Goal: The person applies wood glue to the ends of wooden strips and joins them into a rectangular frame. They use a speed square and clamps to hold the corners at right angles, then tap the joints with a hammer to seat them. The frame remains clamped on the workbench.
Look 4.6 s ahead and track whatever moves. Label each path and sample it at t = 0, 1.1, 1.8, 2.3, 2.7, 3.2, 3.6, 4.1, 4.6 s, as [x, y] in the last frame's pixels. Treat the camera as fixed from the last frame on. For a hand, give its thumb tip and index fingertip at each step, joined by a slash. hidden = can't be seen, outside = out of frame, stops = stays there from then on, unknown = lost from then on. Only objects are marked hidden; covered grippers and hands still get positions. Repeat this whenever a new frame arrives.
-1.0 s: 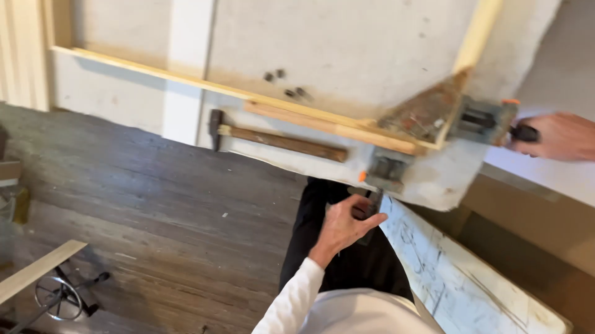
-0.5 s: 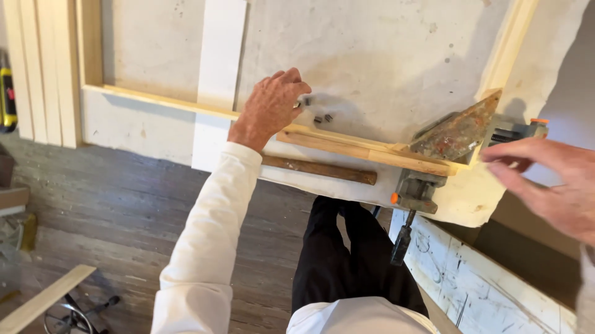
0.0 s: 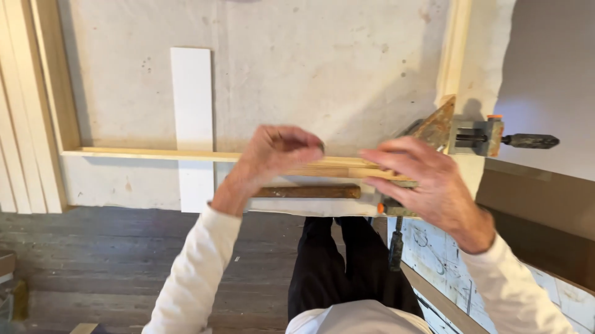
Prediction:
wooden-handled hammer: [288, 192] [288, 192] [288, 192] [288, 192] [284, 203] [500, 149] [480, 111] [451, 115] [449, 116]
small metal V-nail: [321, 148] [390, 172] [341, 194] [290, 256] [297, 285] [384, 217] [447, 168] stops
small metal V-nail: hidden [354, 173] [288, 111] stops
left hand: [319, 157]/[320, 148] [352, 179]/[359, 171] [315, 169]/[313, 157] [285, 261]/[283, 255] [292, 288]/[294, 283] [436, 220]/[441, 222] [442, 172]/[448, 173] [443, 169]/[445, 174] [444, 171]/[444, 177]
right hand: [367, 185]/[363, 156] [387, 179]/[392, 173] [350, 196]/[347, 190] [296, 257]/[292, 252] [315, 208]/[298, 196] [469, 216]/[471, 205] [461, 167]/[479, 159] [447, 167]/[462, 159] [446, 165]/[460, 159]

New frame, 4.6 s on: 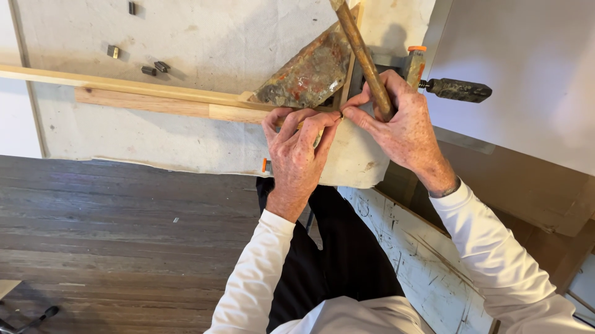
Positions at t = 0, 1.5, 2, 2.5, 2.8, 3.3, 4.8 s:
wooden-handled hammer: [353, 37] [439, 161] [421, 181] [400, 175] [405, 173] [468, 191] [454, 165]
left hand: [336, 116]/[333, 122] [330, 118]/[330, 124] [332, 118]/[333, 123] [326, 117]/[331, 124] [327, 117]/[331, 126] [343, 142]/[320, 68] [335, 130]/[333, 66]
right hand: [346, 110]/[363, 101] [421, 216]/[416, 201] [421, 249]/[427, 219] [412, 238]/[418, 208] [415, 240]/[422, 211] [436, 260]/[436, 232] [441, 242]/[435, 231]

